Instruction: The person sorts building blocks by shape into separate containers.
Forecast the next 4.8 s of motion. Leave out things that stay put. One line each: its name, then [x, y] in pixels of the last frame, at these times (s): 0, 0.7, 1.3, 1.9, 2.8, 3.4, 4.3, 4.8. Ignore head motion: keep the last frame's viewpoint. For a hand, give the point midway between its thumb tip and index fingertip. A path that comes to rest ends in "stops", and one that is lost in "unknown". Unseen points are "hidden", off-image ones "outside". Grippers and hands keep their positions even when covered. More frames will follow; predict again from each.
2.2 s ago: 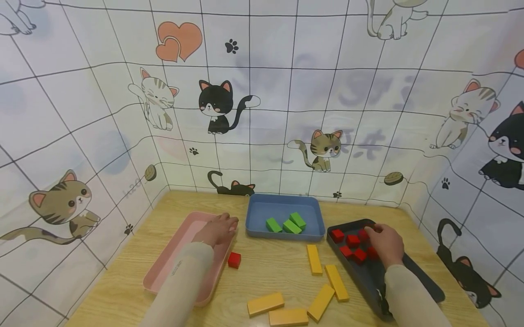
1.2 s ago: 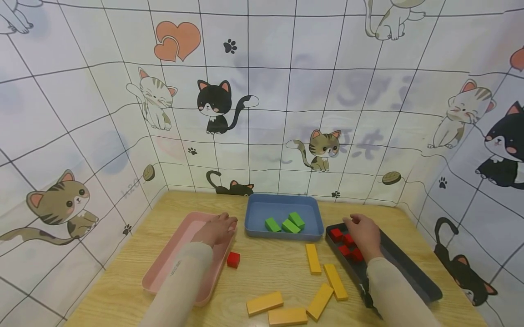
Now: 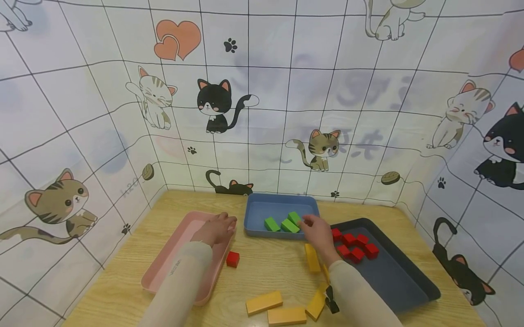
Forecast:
red cube: [232, 259] [232, 259] [232, 259] [232, 258] [251, 242] [275, 229] [336, 229] [373, 245]
right hand: [304, 220] [267, 234] [242, 250] [237, 259] [254, 243] [279, 229] [342, 229] [378, 245]

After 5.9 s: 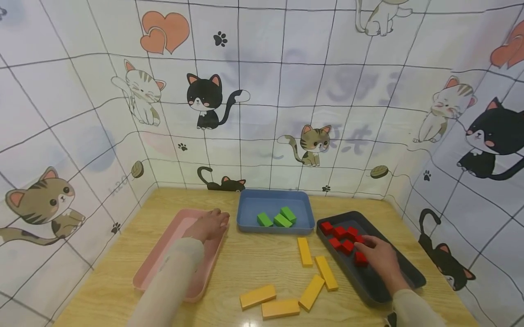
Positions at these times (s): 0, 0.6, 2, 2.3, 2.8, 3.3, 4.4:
left hand: [231, 222] [231, 221] [211, 222] [202, 222] [188, 224] [181, 228] [170, 229]
right hand: [363, 241] [358, 238] [349, 237] [343, 237] [335, 236] [328, 237] [316, 239]

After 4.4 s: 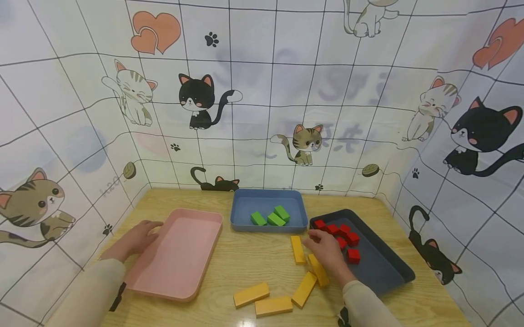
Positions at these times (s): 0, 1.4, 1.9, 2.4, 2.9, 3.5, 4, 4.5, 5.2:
pink tray: [177, 253] [176, 253] [180, 254] [193, 250] stops
long yellow block: [251, 294] [251, 294] [251, 294] [251, 294] [251, 294] [251, 294] [252, 294] [251, 294] [253, 276]
left hand: [163, 230] [163, 231] [167, 231] [173, 232] [170, 237] stops
right hand: [309, 237] [273, 259] [270, 262] [268, 265] [265, 273] [264, 284] [264, 288] [263, 290] [264, 275]

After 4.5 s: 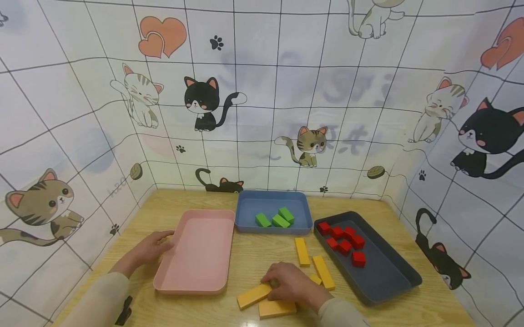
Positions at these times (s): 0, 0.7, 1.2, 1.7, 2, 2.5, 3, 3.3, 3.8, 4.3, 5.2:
long yellow block: [255, 295] [256, 277] [238, 256] [212, 258] [200, 265] [198, 279] stops
right hand: [267, 291] [268, 277] [250, 259] [224, 262] [213, 266] [222, 263] [248, 260] [263, 260] [279, 270] [286, 287] [287, 302]

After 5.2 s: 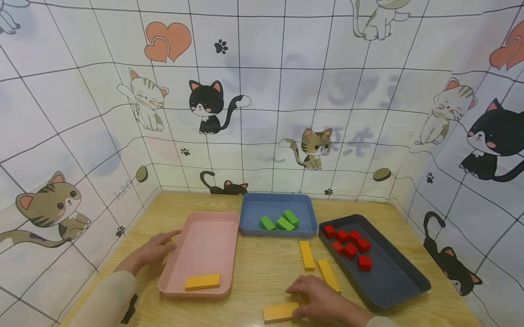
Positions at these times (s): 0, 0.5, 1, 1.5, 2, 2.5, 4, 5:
long yellow block: [282, 312] [280, 310] [280, 308] [280, 295] [276, 270] [265, 251] [213, 254] [206, 268]
right hand: [291, 306] [292, 305] [293, 307] [292, 294] [287, 270] [276, 252] [224, 255] [252, 246]

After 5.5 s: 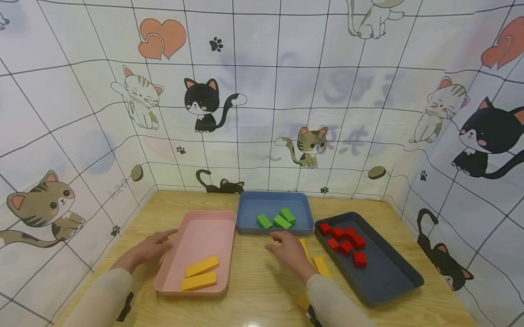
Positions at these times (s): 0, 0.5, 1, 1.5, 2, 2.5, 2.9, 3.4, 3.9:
long yellow block: [305, 249] [303, 249] [302, 249] [299, 252] [293, 253] [290, 254] [287, 253] [284, 253] [279, 251]
right hand: [271, 241] [290, 243] [304, 247] [303, 256] [302, 257] [301, 260] [299, 258] [293, 256] [289, 254]

